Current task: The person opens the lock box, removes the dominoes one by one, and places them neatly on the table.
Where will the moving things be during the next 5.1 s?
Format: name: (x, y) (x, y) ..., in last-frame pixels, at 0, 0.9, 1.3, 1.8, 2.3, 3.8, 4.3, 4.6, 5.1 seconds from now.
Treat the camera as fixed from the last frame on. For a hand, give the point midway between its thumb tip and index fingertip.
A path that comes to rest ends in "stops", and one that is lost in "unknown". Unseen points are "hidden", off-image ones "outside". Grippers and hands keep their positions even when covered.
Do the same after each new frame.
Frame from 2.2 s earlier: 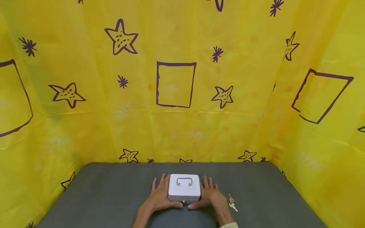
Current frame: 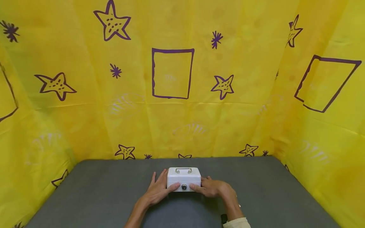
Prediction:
small keys on a ring: (235, 198) (235, 198) (233, 194) (233, 194) (230, 200) (191, 191) (188, 190) stops
right hand: (190, 187) (228, 187) (234, 193) (233, 194) (228, 191) (189, 190) (186, 190) (182, 190) (180, 183)

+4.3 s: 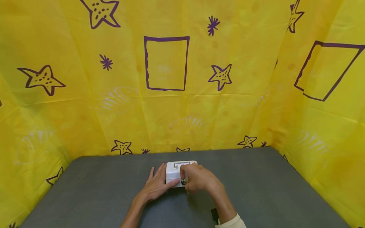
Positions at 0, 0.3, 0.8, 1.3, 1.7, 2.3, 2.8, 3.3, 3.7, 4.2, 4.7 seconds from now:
small keys on a ring: (185, 185) (184, 182) (184, 184) (184, 187) (185, 188) (184, 185) (182, 187) (185, 190) (182, 203) stops
left hand: (170, 173) (170, 172) (170, 173) (169, 172) (170, 173) (170, 173) (170, 173) (170, 175) (171, 178) stops
right hand: (184, 185) (180, 185) (177, 179) (175, 182) (177, 183) (185, 183) (185, 188) (185, 187) (191, 171) (189, 179) (189, 182)

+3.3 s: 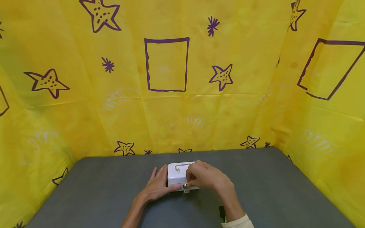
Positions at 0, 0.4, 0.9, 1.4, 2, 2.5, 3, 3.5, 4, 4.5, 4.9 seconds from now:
small keys on a ring: (186, 190) (183, 204) stops
right hand: (187, 188) (192, 171) (191, 179) (190, 182) (190, 183) (190, 183) (190, 184) (190, 184) (191, 180) (190, 172) (191, 159)

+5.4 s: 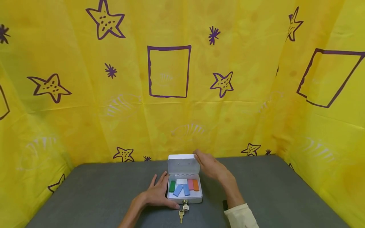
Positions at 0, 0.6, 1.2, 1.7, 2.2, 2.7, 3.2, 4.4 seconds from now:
right hand: (192, 160) (194, 160) (201, 167) (206, 175) (203, 181) (194, 186) (194, 190) (193, 189)

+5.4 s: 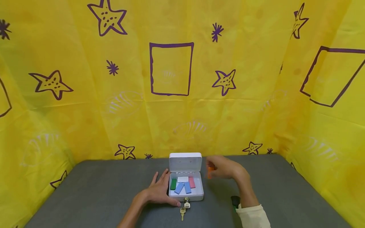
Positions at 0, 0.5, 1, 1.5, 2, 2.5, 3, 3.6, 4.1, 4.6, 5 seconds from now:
orange domino: (210, 169) (222, 181) (221, 183) stops
right hand: (207, 175) (222, 180) (221, 183) (221, 183) (221, 183) (221, 183) (220, 183) (221, 183) (221, 181) (207, 181) (193, 180)

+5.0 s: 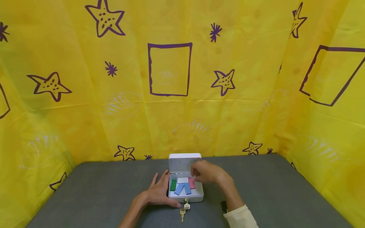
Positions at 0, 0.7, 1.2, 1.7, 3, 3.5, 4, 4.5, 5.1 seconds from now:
pink domino: (192, 183) hidden hidden hidden (216, 177) (229, 183) (227, 184) stops
right hand: (192, 181) (186, 182) (185, 184) (185, 185) (214, 178) (228, 183) (226, 184) (225, 186) (224, 187)

